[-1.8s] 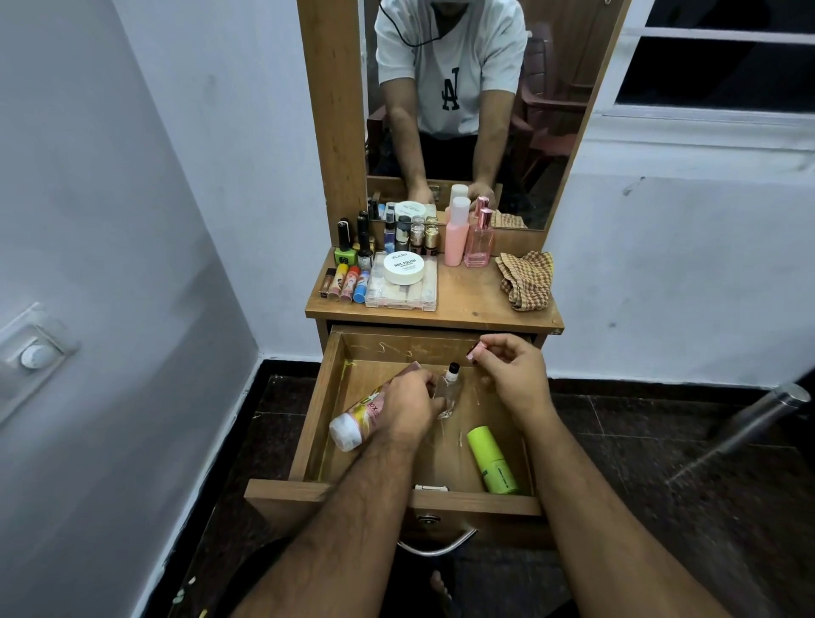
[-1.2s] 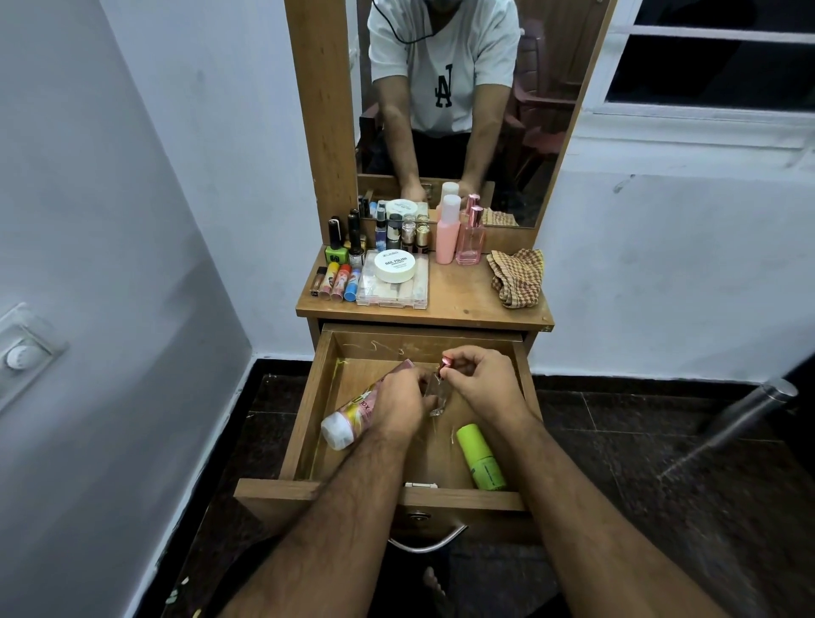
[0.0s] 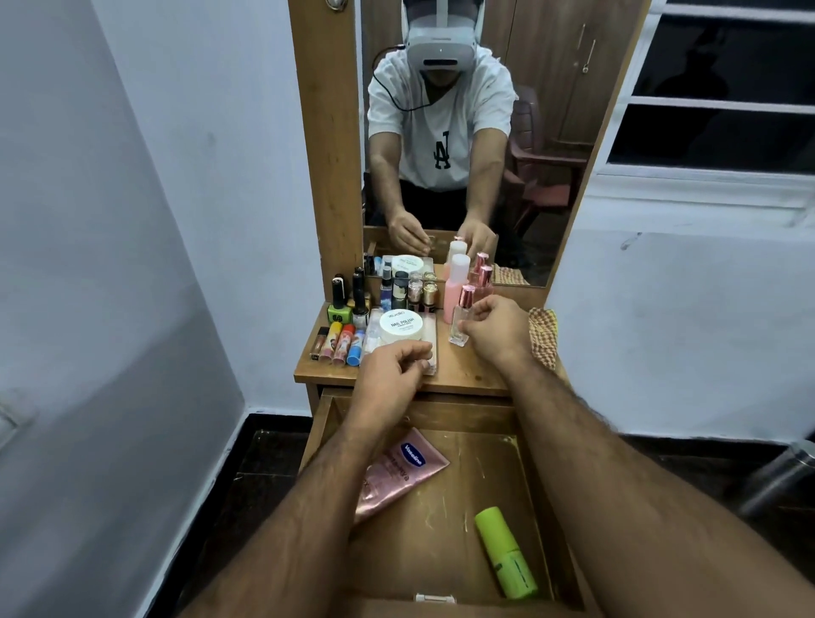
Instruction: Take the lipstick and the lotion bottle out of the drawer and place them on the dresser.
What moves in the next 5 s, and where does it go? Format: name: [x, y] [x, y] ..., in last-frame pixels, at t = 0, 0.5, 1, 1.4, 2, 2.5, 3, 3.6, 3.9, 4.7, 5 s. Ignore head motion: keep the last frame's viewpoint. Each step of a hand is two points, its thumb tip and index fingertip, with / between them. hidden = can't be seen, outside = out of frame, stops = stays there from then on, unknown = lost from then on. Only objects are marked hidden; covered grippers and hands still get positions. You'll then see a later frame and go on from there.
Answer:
lime green bottle: [506, 553] [506, 553] [506, 553] [486, 512] [500, 314] [486, 312] stops
pink Vaseline lotion tube: [392, 474] [392, 474] [392, 474] [392, 474] [392, 474] [392, 474] [398, 481] [417, 481] [448, 472] [455, 349] [456, 349]
left hand: [423, 361]/[427, 340] [420, 366]/[422, 349] [411, 464]/[414, 449] [413, 459]/[414, 440] [410, 446]/[410, 424] [409, 445]/[407, 421] [394, 453]/[384, 451] [412, 456]/[403, 438] [440, 441]/[441, 434] [401, 352]/[382, 335] [403, 349]/[381, 330]
right hand: [461, 321]/[466, 316] [459, 316]/[473, 307] [480, 518]/[506, 498] [473, 505]/[488, 478] [496, 313]/[517, 288] [480, 311]/[502, 292] [441, 431]/[446, 436] [424, 475]/[429, 478] [450, 450]/[448, 453] [468, 348]/[456, 363] [489, 351]/[462, 388]

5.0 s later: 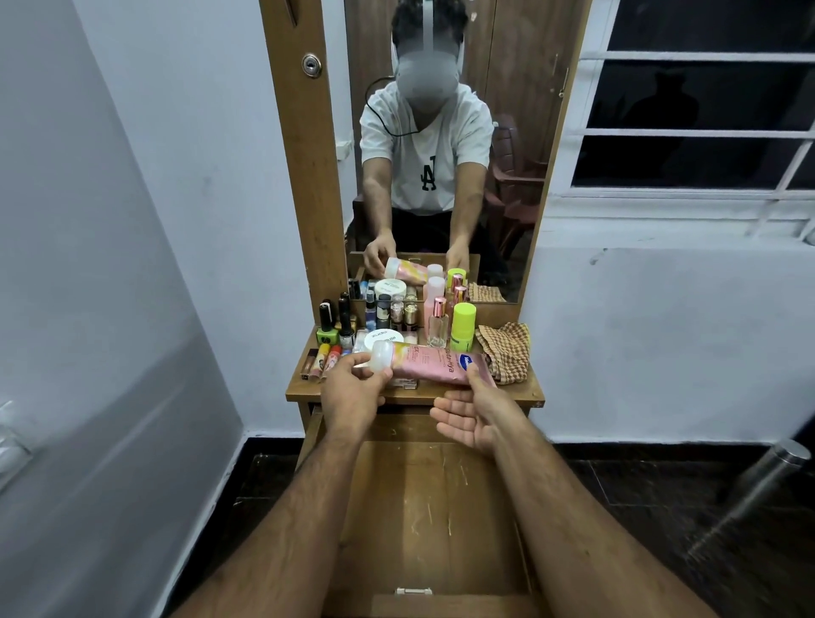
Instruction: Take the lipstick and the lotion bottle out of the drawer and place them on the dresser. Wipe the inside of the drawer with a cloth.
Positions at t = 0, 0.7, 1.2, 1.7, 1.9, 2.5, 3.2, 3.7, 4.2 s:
checkered cloth: [506, 350] [506, 350] [506, 350] [506, 350] [506, 350] [517, 338] [577, 362] [500, 523] [443, 539]
left hand: [385, 366]/[365, 350] [386, 362]/[365, 344] [388, 363]/[361, 346] [381, 363]/[350, 352] [403, 385]/[396, 380] [519, 354]/[521, 337] [543, 358]/[527, 340] [480, 492]/[468, 475] [426, 500]/[414, 483]
right hand: [463, 365]/[441, 400] [464, 373]/[442, 400] [463, 369]/[448, 403] [469, 368]/[462, 401] [491, 358]/[490, 391] [524, 337]/[536, 357] [586, 348]/[592, 354] [511, 473]/[520, 468] [432, 538]/[450, 492]

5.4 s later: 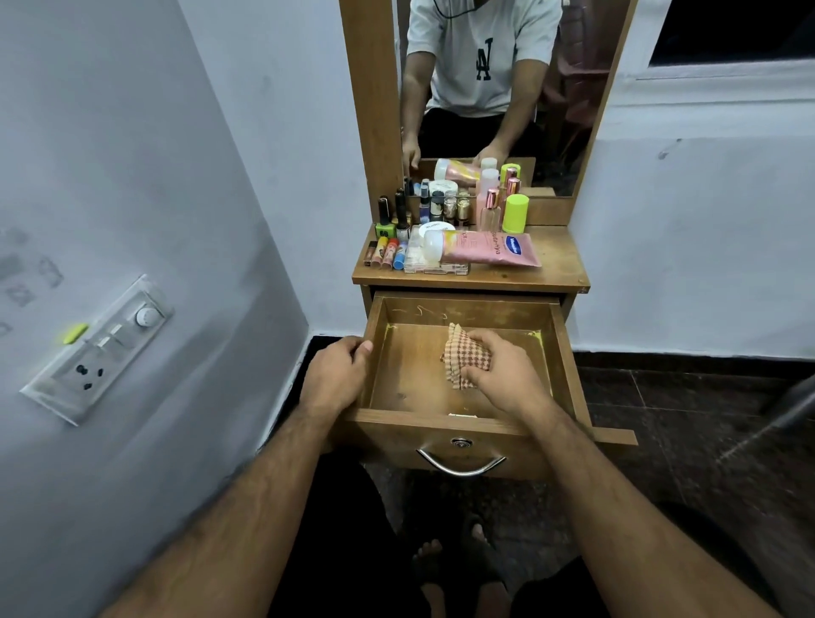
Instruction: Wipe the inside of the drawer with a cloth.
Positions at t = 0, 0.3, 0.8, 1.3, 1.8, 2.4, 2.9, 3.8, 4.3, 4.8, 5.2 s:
checkered cloth: [463, 356] [426, 349] [388, 337] [377, 388] [385, 365] [384, 387] [386, 379] [439, 387] [427, 408] [455, 406] [493, 412]
left hand: [367, 338]/[361, 337] [356, 331]/[360, 347] [332, 317]/[369, 345] [336, 316]/[372, 345] [335, 324]/[369, 346] [340, 321]/[372, 343] [315, 325]/[357, 346] [379, 383]/[368, 351] [371, 383]/[357, 352] [409, 370]/[386, 349] [416, 380]/[392, 356]
right hand: [464, 372]/[466, 332] [429, 362]/[430, 333] [394, 350]/[390, 326] [377, 402]/[374, 378] [388, 362]/[385, 347] [383, 383]/[390, 369] [376, 382]/[387, 356] [438, 388]/[427, 364] [403, 406]/[397, 411] [444, 396]/[441, 412] [480, 403]/[475, 418]

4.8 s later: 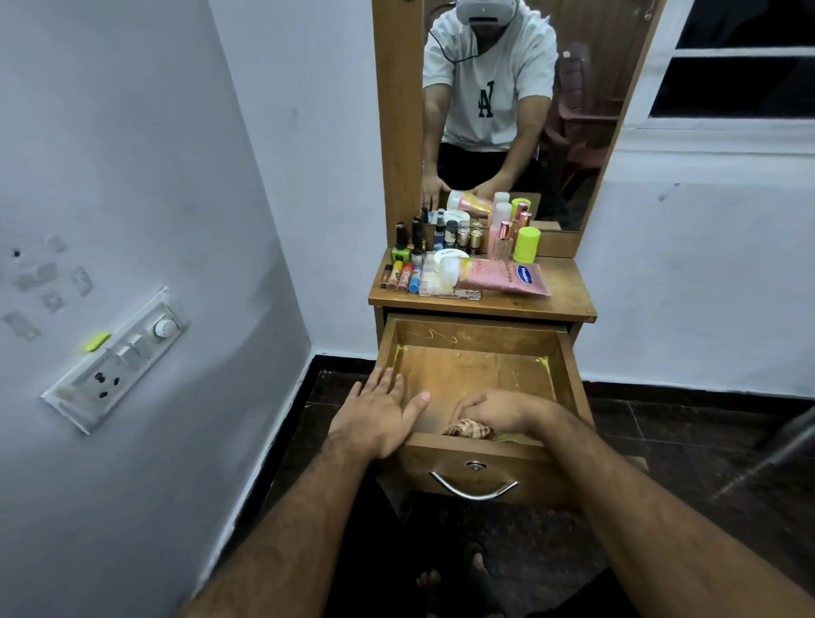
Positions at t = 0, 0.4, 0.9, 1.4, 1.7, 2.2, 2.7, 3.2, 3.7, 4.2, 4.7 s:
checkered cloth: [469, 428] [507, 435] [514, 438] [531, 439] [567, 434] [561, 432] [569, 390] [576, 350] [570, 437] [575, 345] [578, 445]
left hand: [425, 390]/[400, 369] [432, 400]/[406, 377] [429, 405]/[411, 385] [424, 412]/[412, 388] [424, 412]/[412, 389] [424, 412]/[412, 386] [423, 410]/[411, 386] [424, 409]/[413, 391] stops
right hand: [458, 418]/[454, 433] [493, 425]/[488, 440] [503, 424]/[498, 438] [518, 425]/[514, 439] [550, 418]/[537, 420] [558, 421]/[541, 400] [554, 424]/[548, 418] [542, 384]/[545, 372] [554, 414]/[550, 407] [533, 367]/[538, 358] [555, 430]/[546, 426]

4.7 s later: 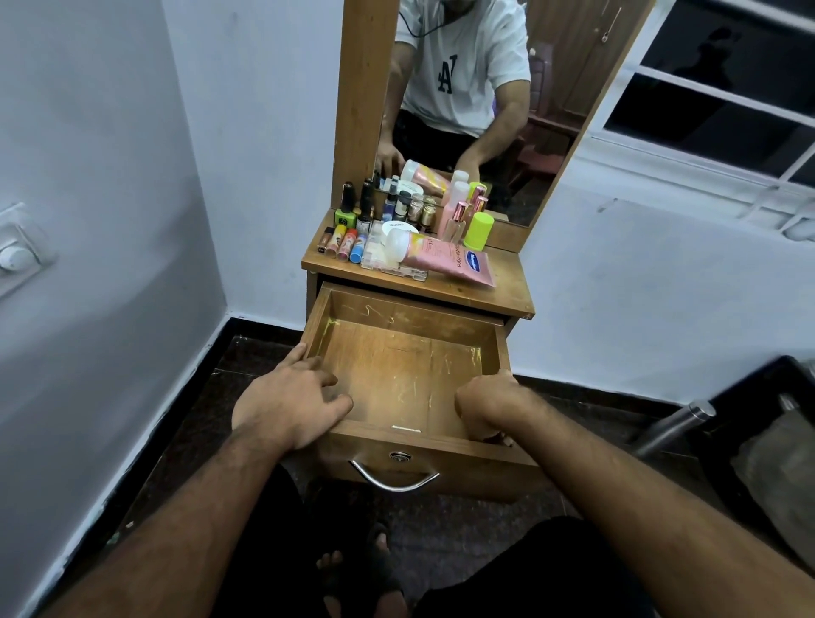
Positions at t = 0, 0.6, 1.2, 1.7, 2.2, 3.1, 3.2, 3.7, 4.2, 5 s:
checkered cloth: [502, 438] [451, 341] hidden hidden [437, 366] [429, 363] [401, 358] [412, 364] [411, 351] [337, 349]
left hand: [350, 390]/[341, 372] [352, 388]/[344, 371] [350, 388]/[344, 371] [347, 386]/[343, 372] [349, 387]/[342, 373] [343, 380]/[317, 334] [343, 381]/[318, 335] [332, 374]/[317, 334] [313, 367]/[299, 338] [314, 366]/[301, 336]
right hand: [482, 422]/[473, 418] [459, 339]/[457, 330] unknown

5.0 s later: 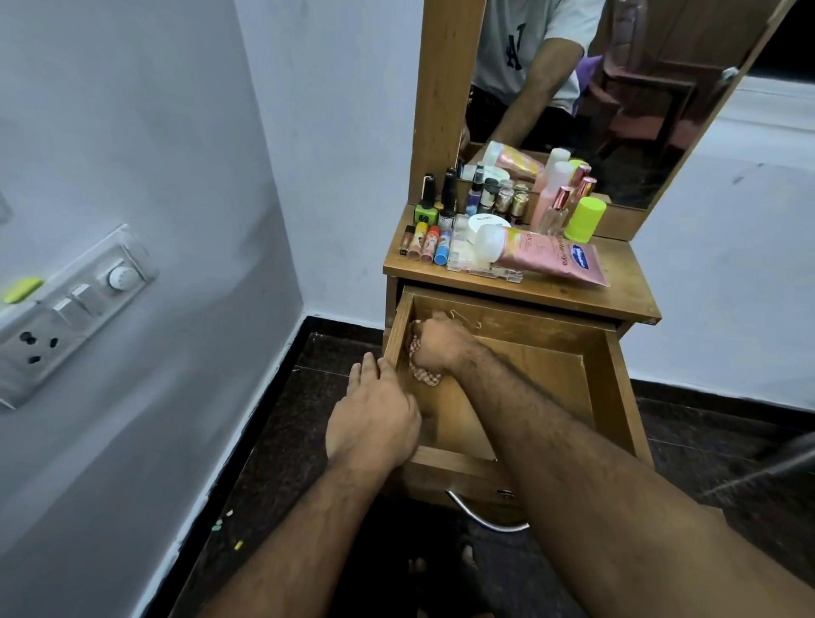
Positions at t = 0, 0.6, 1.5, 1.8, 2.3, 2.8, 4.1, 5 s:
checkered cloth: [420, 358] [419, 398] [603, 468] [561, 408] [545, 440] [533, 440] [444, 329] [517, 337]
left hand: [403, 385]/[386, 349] [401, 384]/[383, 351] [400, 388]/[384, 356] [403, 385]/[384, 354] [402, 383]/[383, 351] [403, 386]/[385, 360] [414, 377]/[397, 333] [420, 378]/[399, 333]
right hand: [416, 356]/[415, 339] [414, 419]/[407, 400] [570, 451]/[547, 463] [562, 396]/[530, 398] [558, 430]/[542, 431] [546, 426]/[520, 426] [463, 351]/[455, 332] [521, 353]/[520, 338]

